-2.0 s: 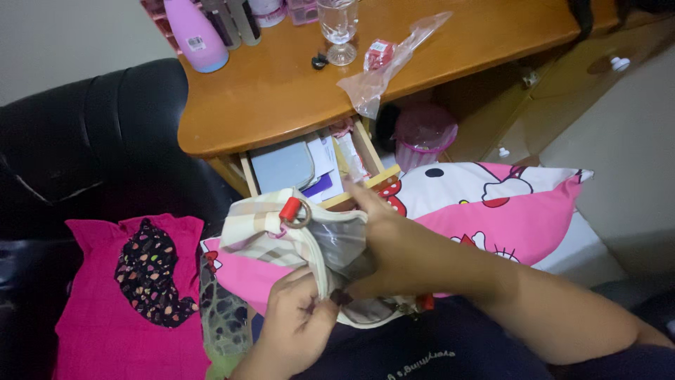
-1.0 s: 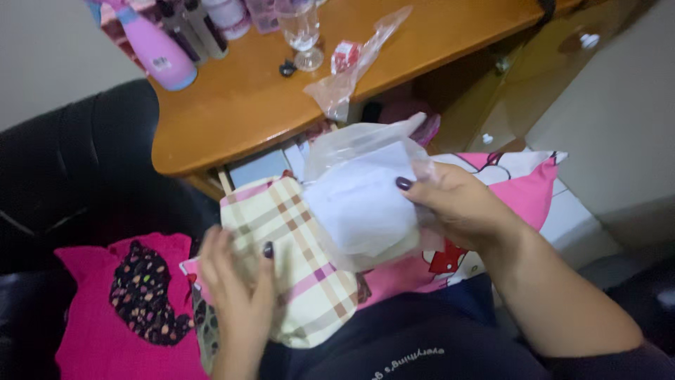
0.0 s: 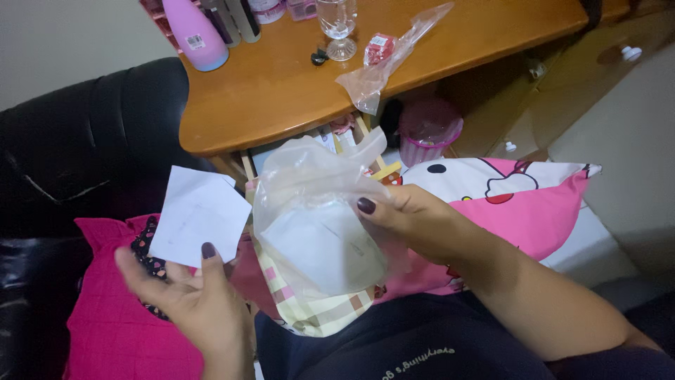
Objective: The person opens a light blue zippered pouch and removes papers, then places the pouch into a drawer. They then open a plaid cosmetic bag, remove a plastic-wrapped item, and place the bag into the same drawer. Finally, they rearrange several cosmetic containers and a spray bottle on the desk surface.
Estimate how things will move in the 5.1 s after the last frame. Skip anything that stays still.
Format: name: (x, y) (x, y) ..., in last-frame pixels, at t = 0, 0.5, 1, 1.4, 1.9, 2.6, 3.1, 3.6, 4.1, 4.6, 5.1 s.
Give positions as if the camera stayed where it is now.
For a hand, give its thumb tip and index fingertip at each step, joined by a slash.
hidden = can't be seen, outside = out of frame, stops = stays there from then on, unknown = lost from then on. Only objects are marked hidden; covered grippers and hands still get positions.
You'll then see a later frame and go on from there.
white item in clear plastic bag: (325, 227) (333, 241) (367, 230) (365, 240) (367, 241) (404, 253) (365, 212) (375, 229) (356, 251) (366, 229) (348, 228)
white paper slip: (200, 216) (233, 198) (273, 260) (329, 222) (348, 227) (353, 229) (314, 285) (317, 236) (309, 268) stops
left hand: (209, 256)/(139, 252) (239, 237)/(225, 213) (276, 275)/(264, 271) (266, 255)/(254, 235) (344, 272)/(321, 240) (301, 287)/(297, 269) (256, 272)/(283, 214) (287, 240)/(295, 215) (286, 222)/(295, 205) (291, 213)/(300, 213) (269, 244)/(278, 242)
right hand: (365, 205)/(336, 208) (381, 245)/(368, 254) (377, 197)/(366, 177) (350, 228)/(336, 225) (358, 222)/(340, 226) (386, 190)/(367, 184) (351, 307)/(311, 277) (381, 201)/(387, 209) (364, 217)/(357, 188) (379, 179)/(372, 191) (369, 190)/(353, 194)

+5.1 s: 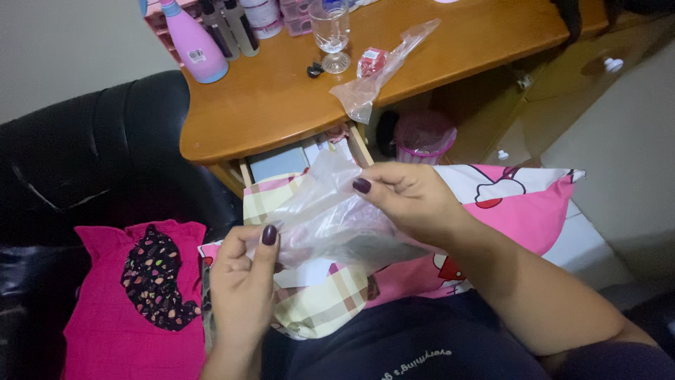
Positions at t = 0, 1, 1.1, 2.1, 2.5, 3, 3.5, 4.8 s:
plaid cosmetic bag: (314, 290) (314, 290) (314, 290) (314, 290) (314, 290) (314, 290) (314, 290) (301, 238)
white item in clear plastic bag: (343, 222) (366, 263) (373, 260) (403, 268) (349, 248) (359, 255) (395, 225) (437, 159)
white paper slip: (304, 274) (304, 274) (304, 274) (304, 274) (304, 274) (304, 274) (320, 265) (411, 156)
left hand: (269, 234)/(277, 234) (354, 274)/(353, 277) (357, 271)/(355, 274) (341, 260)/(350, 237) (336, 252)/(338, 230) (346, 253)/(347, 240) (314, 278)/(296, 256) (380, 254)/(327, 207)
right hand: (362, 186)/(347, 190) (342, 223)/(367, 200) (347, 231)/(380, 215) (435, 219)/(411, 215) (387, 282)/(354, 237) (379, 252)/(368, 215) (408, 226)/(400, 212) (428, 180)/(421, 173)

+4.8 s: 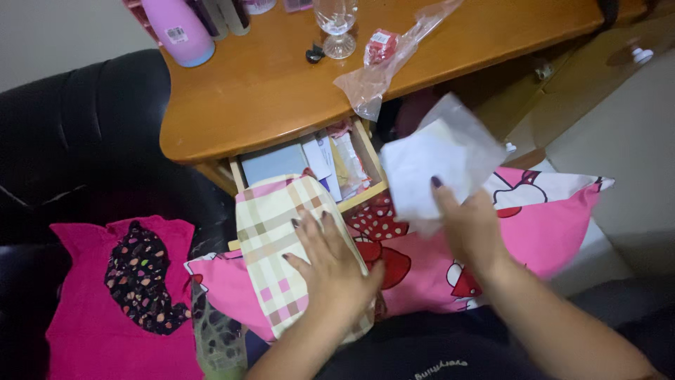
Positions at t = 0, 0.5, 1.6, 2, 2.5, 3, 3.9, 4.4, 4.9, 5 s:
plaid cosmetic bag: (293, 253) (274, 255) (327, 237) (308, 249) (263, 193) (283, 176) (265, 155) stops
white item in clear plastic bag: (443, 164) (341, 234) hidden hidden hidden hidden hidden hidden hidden hidden
white paper slip: (424, 174) (330, 232) hidden hidden hidden hidden hidden hidden hidden hidden
wooden desk drawer: (308, 169) (308, 169) (308, 169) (308, 169) (308, 169) (308, 169) (308, 169) (289, 184) (291, 173) (289, 166)
clear plastic wrapper with red packet: (387, 58) (387, 58) (387, 58) (387, 58) (387, 58) (387, 58) (387, 58) (387, 58) (376, 68) (375, 65)
left hand: (380, 266)/(321, 216) (311, 287)/(274, 243) (294, 284)/(285, 282) (286, 291)/(296, 286) (265, 206)/(237, 173) (273, 174)/(241, 144) (263, 229)/(246, 177) (262, 245)/(202, 204) (234, 207)/(205, 195) (263, 203)/(244, 189)
right hand: (433, 188)/(425, 178) (358, 234)/(342, 222) (391, 188)/(351, 195) (340, 237)/(347, 212) (297, 162)/(292, 158) (310, 156)/(311, 155) (319, 213)/(297, 168) (351, 211)/(347, 164) (357, 73)/(368, 21) (362, 67)/(371, 28)

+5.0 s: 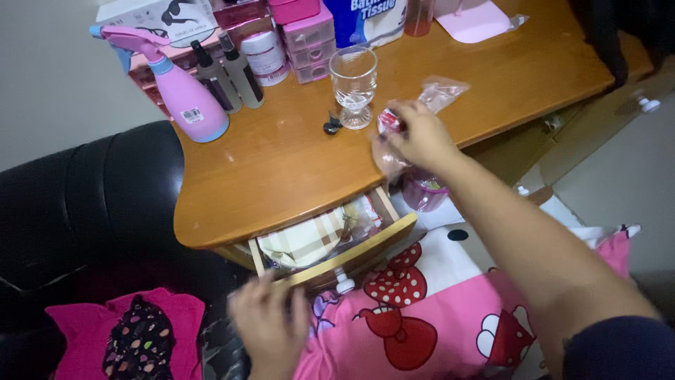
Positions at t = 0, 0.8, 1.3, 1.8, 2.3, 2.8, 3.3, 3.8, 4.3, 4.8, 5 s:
wooden desk drawer: (325, 248) (320, 245) (324, 248) (325, 243) (318, 244) (323, 244) (334, 237) stops
clear plastic wrapper with red packet: (399, 129) (385, 202) (357, 228) (361, 219) (361, 219) (355, 214) hidden hidden hidden hidden hidden
pink spray bottle with blue trim: (186, 97) (186, 97) (186, 97) (186, 97) (186, 97) (186, 97) (186, 97) (186, 97) (186, 97) (186, 97) (153, 65)
left hand: (298, 290)/(279, 278) (319, 279)/(301, 263) (337, 288)/(317, 262) (341, 244)/(341, 237) (372, 273)/(351, 259) (314, 273)/(283, 239) (257, 272)/(192, 271) (321, 264)/(318, 248) (311, 275)/(322, 267) (181, 131)/(163, 125) (192, 101)/(133, 90)
right hand: (391, 137)/(398, 100) (386, 206)/(383, 190) (358, 222)/(369, 210) (383, 228)/(381, 229) (360, 236)/(366, 214) (353, 249)/(365, 190) (389, 238)/(400, 207) (393, 277)/(399, 272) (393, 270)/(406, 276) (378, 228)/(371, 216) (349, 187)/(333, 157)

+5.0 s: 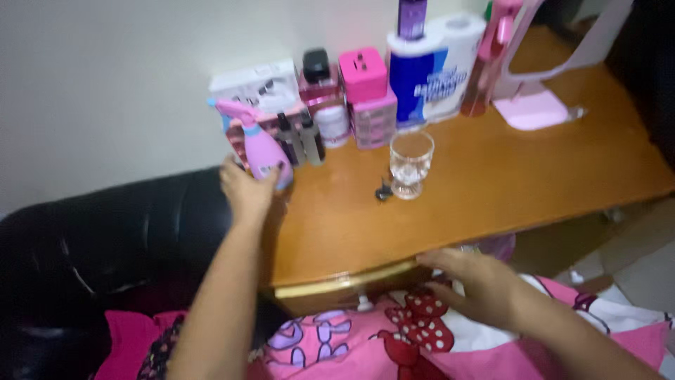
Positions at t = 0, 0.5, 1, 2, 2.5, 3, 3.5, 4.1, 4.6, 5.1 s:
pink spray bottle with blue trim: (262, 151) (254, 157) (468, 211) (533, 152) stops
pair of small mist bottles: (301, 140) (301, 140) (301, 140) (301, 145) (389, 156) (425, 140) (419, 145) stops
clear stemmed glass: (410, 164) (410, 164) (410, 164) (432, 170) (472, 125) stops
pink mini drawer organizer: (264, 127) (264, 127) (264, 127) (264, 127) (264, 127) (264, 127) (264, 127) (268, 146) (266, 160) (301, 200)
left hand: (277, 167)/(228, 155) (285, 176)/(240, 164) (403, 271)/(386, 212) (318, 146)/(269, 144) (405, 164)/(364, 142) (445, 148)/(403, 128) (422, 159)/(393, 129) (215, 151)/(233, 143) (217, 170)/(222, 165) (243, 227)/(252, 210)
right hand: (433, 290)/(418, 257) (436, 290)/(418, 265) (451, 227)/(483, 193) (405, 197)/(464, 146) (448, 144)/(507, 115) (463, 143)/(507, 135) (436, 179)/(474, 144) (319, 161)/(318, 145) (319, 177)/(319, 161) (361, 205)/(364, 204)

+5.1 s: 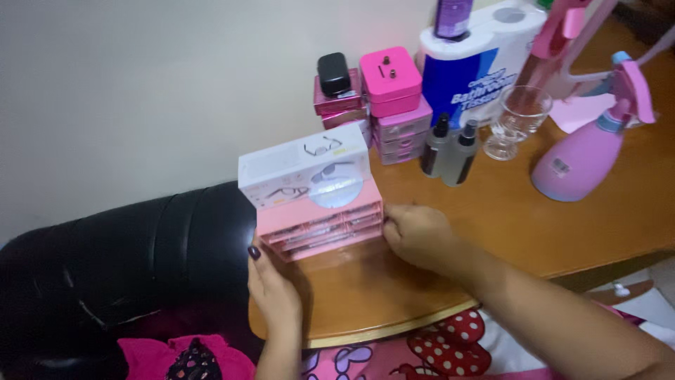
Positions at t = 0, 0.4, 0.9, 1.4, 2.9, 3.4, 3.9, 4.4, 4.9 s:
white eyeglasses box: (305, 171) (305, 163) (459, 174) (522, 211) (542, 226) stops
small clear organizer drawer: (283, 235) (283, 235) (283, 235) (291, 235) (295, 266) (301, 259) (297, 258) (294, 241) (290, 238)
left hand: (255, 250)/(264, 228) (286, 254)/(266, 243) (281, 243)/(297, 248) (279, 239)/(287, 246) (316, 299)/(323, 296) (332, 298)/(321, 286) (326, 300)/(310, 286) (306, 258)/(288, 254) (322, 224)/(331, 226)
right hand: (385, 220)/(387, 217) (362, 170)/(366, 98) (490, 216)/(545, 154) (545, 245)/(586, 216) (299, 283)/(320, 265) (335, 207)/(329, 188) (313, 275)/(298, 245) (359, 223)/(346, 181) (377, 221)/(347, 186)

